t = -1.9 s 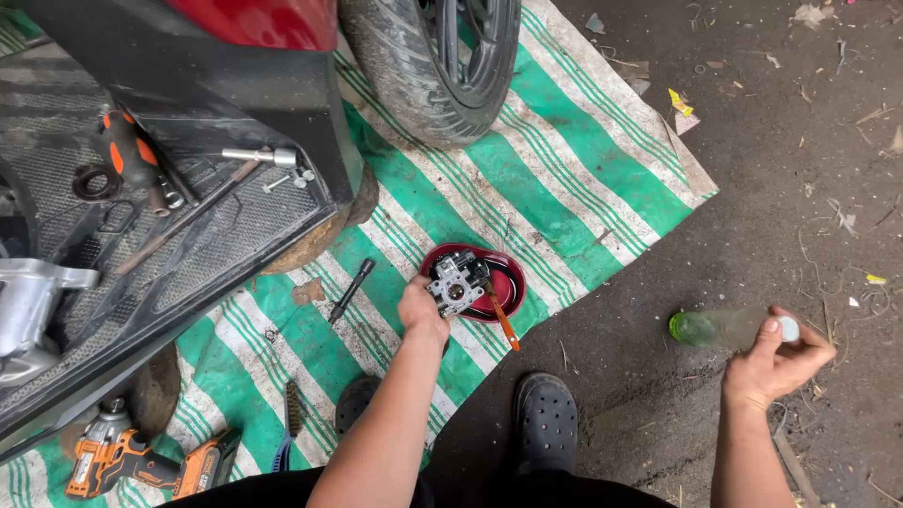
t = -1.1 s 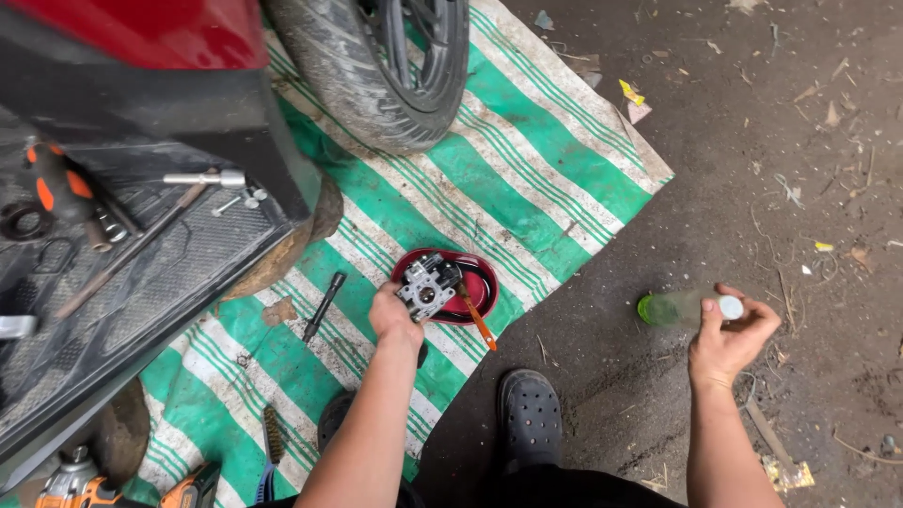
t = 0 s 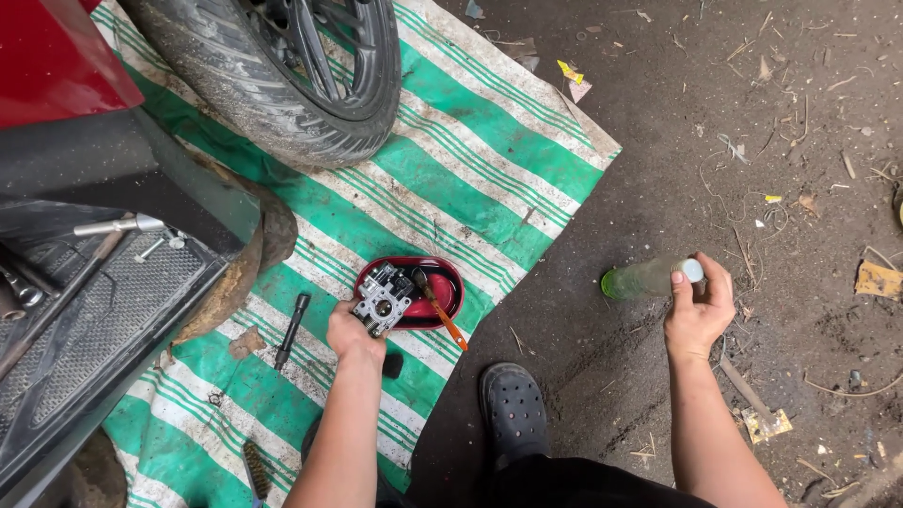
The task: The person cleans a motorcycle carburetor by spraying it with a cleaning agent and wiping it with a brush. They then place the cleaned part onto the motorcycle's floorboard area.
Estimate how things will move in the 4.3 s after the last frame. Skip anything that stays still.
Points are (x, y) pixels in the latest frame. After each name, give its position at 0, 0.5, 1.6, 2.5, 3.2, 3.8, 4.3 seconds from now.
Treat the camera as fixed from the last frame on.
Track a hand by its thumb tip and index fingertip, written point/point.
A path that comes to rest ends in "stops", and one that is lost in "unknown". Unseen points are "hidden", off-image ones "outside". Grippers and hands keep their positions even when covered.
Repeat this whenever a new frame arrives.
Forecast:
silver and black carburetor: (384, 299) (385, 302) (386, 300) (404, 285) (409, 341) (371, 345) (364, 327)
white bottle cap: (690, 270) (692, 269) (697, 282) (712, 291) stops
left hand: (347, 303)/(354, 297) (347, 307)/(354, 299) (340, 304)/(352, 299) (357, 272)/(360, 256) (379, 290)/(390, 264) (261, 251)/(322, 242) (336, 281)/(345, 254)
right hand: (678, 274)/(696, 254) (674, 276)/(696, 255) (681, 285)/(711, 272) (737, 262)/(756, 250) (409, 364)/(415, 315) (390, 361)/(386, 311) (393, 359)/(374, 301)

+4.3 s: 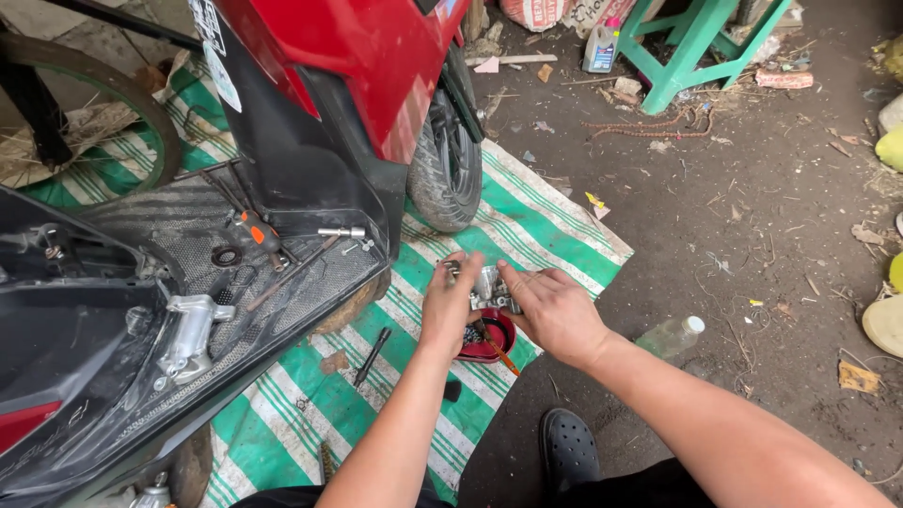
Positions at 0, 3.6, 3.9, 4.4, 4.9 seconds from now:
silver and black carburetor: (484, 286) (469, 298) (553, 173) (547, 199) (504, 269)
aerosol cleaner can with red straw: hidden (779, 84) (832, 211) (819, 272) (709, 327)
left hand: (481, 249)/(464, 254) (453, 285)/(419, 271) (558, 184)/(524, 150) (546, 197)/(518, 179) (502, 256)/(492, 242)
right hand: (499, 308)/(500, 262) (783, 49)/(771, 49) (845, 158)/(820, 149) (858, 234)/(852, 225) (710, 303)/(721, 254)

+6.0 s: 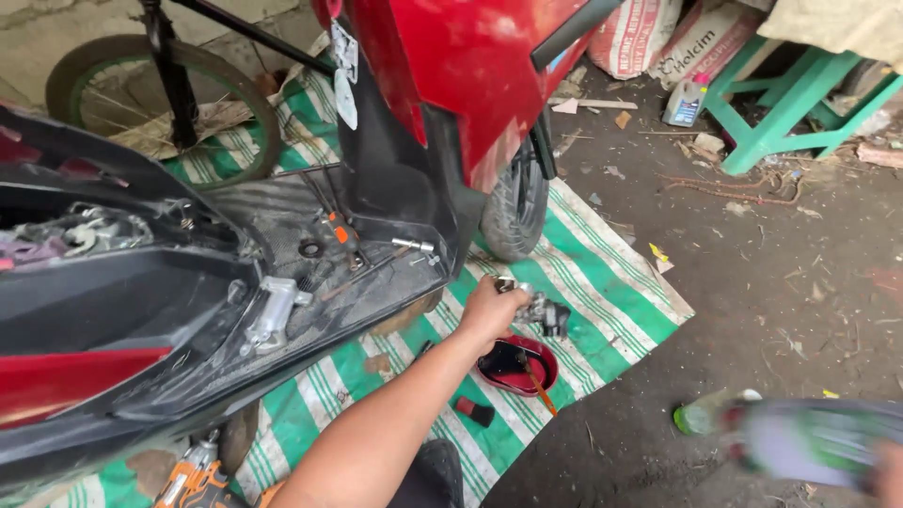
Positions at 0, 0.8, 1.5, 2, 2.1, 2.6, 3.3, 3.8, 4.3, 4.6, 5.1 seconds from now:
silver and black carburetor: (533, 306) (547, 315) (556, 319) (560, 321) (560, 320) (564, 326) (566, 328) (566, 326) (570, 329) stops
aerosol cleaner can with red straw: (815, 443) (704, 446) (664, 405) (665, 407) (665, 407) (657, 404) (654, 403) (657, 405) stops
left hand: (527, 295)/(511, 288) (539, 301)/(531, 296) (551, 309)/(537, 297) (557, 310)/(543, 300) (554, 311)/(544, 302) (560, 316)/(547, 305) (565, 319)/(551, 300) (564, 316)/(553, 299) (568, 316)/(556, 297) stops
right hand: (775, 423)/(839, 362) (672, 438)/(714, 385) (637, 416)/(660, 362) (639, 420)/(660, 368) (639, 420)/(661, 368) (633, 418)/(651, 369) (634, 418)/(650, 365) (635, 416)/(653, 365) (638, 415)/(660, 364) stops

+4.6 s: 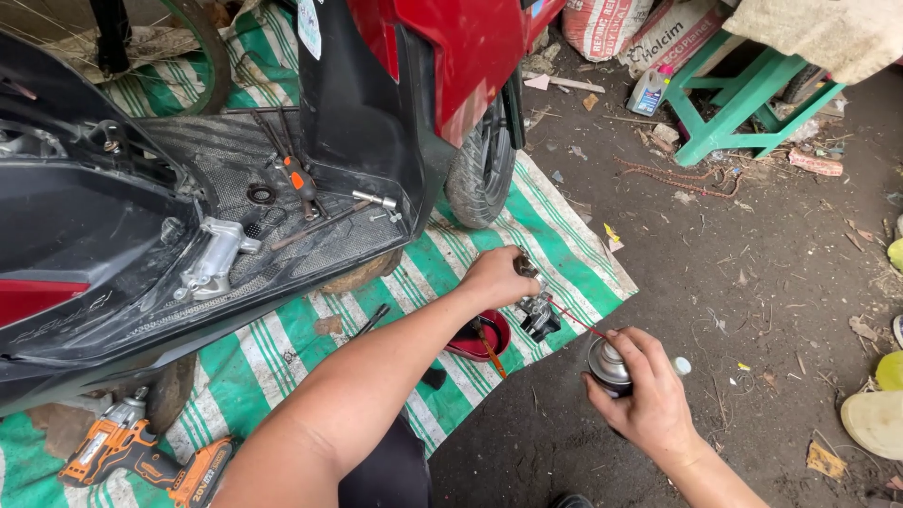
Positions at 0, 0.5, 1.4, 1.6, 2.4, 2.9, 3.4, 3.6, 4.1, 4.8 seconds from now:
silver and black carburetor: (535, 302) (535, 300) (536, 300) (538, 298) (527, 283) (516, 269) (527, 260) (525, 253) (543, 260) (551, 269)
aerosol cleaner can with red straw: (614, 373) (616, 376) (618, 378) (619, 377) (660, 371) (672, 369) (642, 357) (621, 366) (576, 370) (577, 371)
left hand: (532, 288)/(522, 272) (532, 288)/(524, 273) (534, 287)/(525, 271) (534, 285)/(526, 275) (513, 263)/(517, 272) (505, 253)/(501, 266) (511, 241)/(516, 258) (508, 236)/(512, 254) (524, 242)/(529, 258) (534, 259)/(535, 276)
right hand: (592, 379)/(615, 331) (593, 378)/(618, 332) (596, 376)/(622, 328) (597, 375)/(624, 325) (637, 363)/(684, 316) (639, 361)/(686, 318) (611, 354)/(648, 307) (600, 338)/(648, 295) (578, 341)/(634, 317) (580, 340)/(634, 320)

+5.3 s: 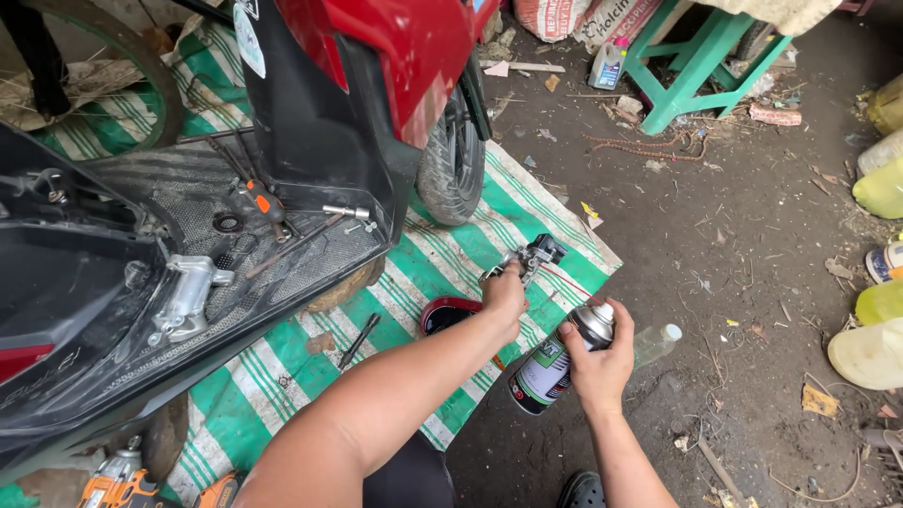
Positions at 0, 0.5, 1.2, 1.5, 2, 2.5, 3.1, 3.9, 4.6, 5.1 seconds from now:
silver and black carburetor: (529, 260) (524, 269) (525, 288) (538, 294) (538, 297) (539, 297) (542, 298) stops
aerosol cleaner can with red straw: (560, 358) (564, 355) (582, 376) (592, 380) (594, 385) (592, 385) (593, 387) (592, 385) (602, 376) (602, 378)
left hand: (516, 258)/(501, 279) (513, 259)/(506, 269) (513, 270)/(514, 292) (525, 274)/(524, 298) (527, 273)/(528, 303) (524, 266)/(528, 302) (530, 266)/(525, 300) (533, 268)/(524, 297) (534, 267)/(528, 299) (536, 265)/(531, 297)
right hand: (559, 325)/(608, 299) (556, 327)/(602, 296) (563, 351)/(601, 317) (576, 355)/(615, 322) (579, 359)/(618, 327) (578, 358)/(617, 327) (577, 360)/(613, 329) (576, 358)/(611, 328) (580, 362)/(605, 327) (585, 359)/(612, 325)

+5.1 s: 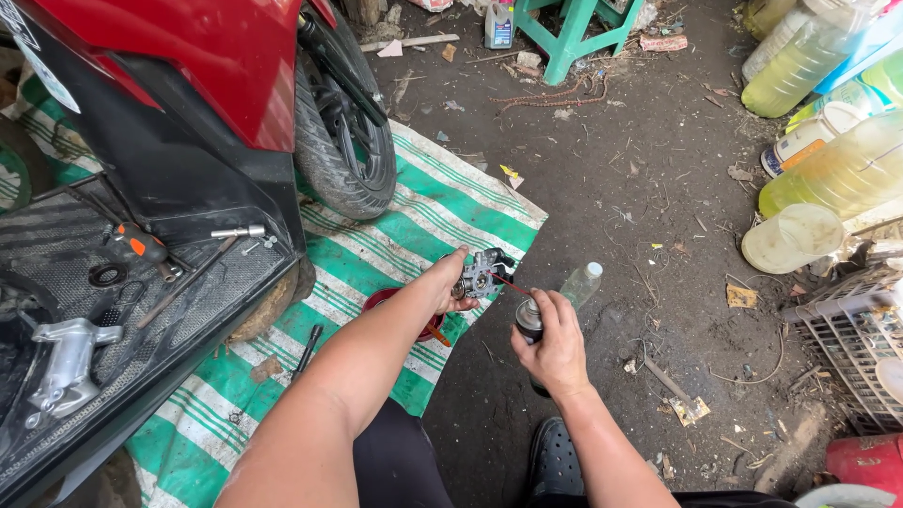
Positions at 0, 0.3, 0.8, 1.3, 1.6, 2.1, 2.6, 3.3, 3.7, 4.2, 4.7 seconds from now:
silver and black carburetor: (481, 274) (482, 273) (482, 273) (482, 272) (482, 271) (482, 272) (484, 273) (476, 269) (458, 260) (476, 259) (478, 252)
aerosol cleaner can with red straw: (535, 343) (534, 343) (536, 344) (536, 344) (536, 344) (537, 344) (538, 345) (541, 344) (560, 340) (567, 341) (564, 335)
left hand: (463, 245)/(468, 277) (464, 245)/(468, 278) (465, 244)/(468, 277) (465, 243)/(469, 278) (465, 245)/(468, 277) (465, 244)/(470, 277) (466, 244)/(471, 277) (468, 247)/(462, 267) (443, 248)/(440, 264) (475, 264)/(463, 241) (474, 256)/(462, 234)
right hand: (517, 329)/(533, 289) (517, 329)/(534, 290) (517, 327)/(536, 289) (517, 328)/(536, 290) (517, 327)/(537, 289) (518, 328)/(537, 290) (519, 328)/(538, 290) (523, 334)/(542, 293) (552, 316)/(589, 283) (555, 316)/(613, 294) (557, 310)/(609, 291)

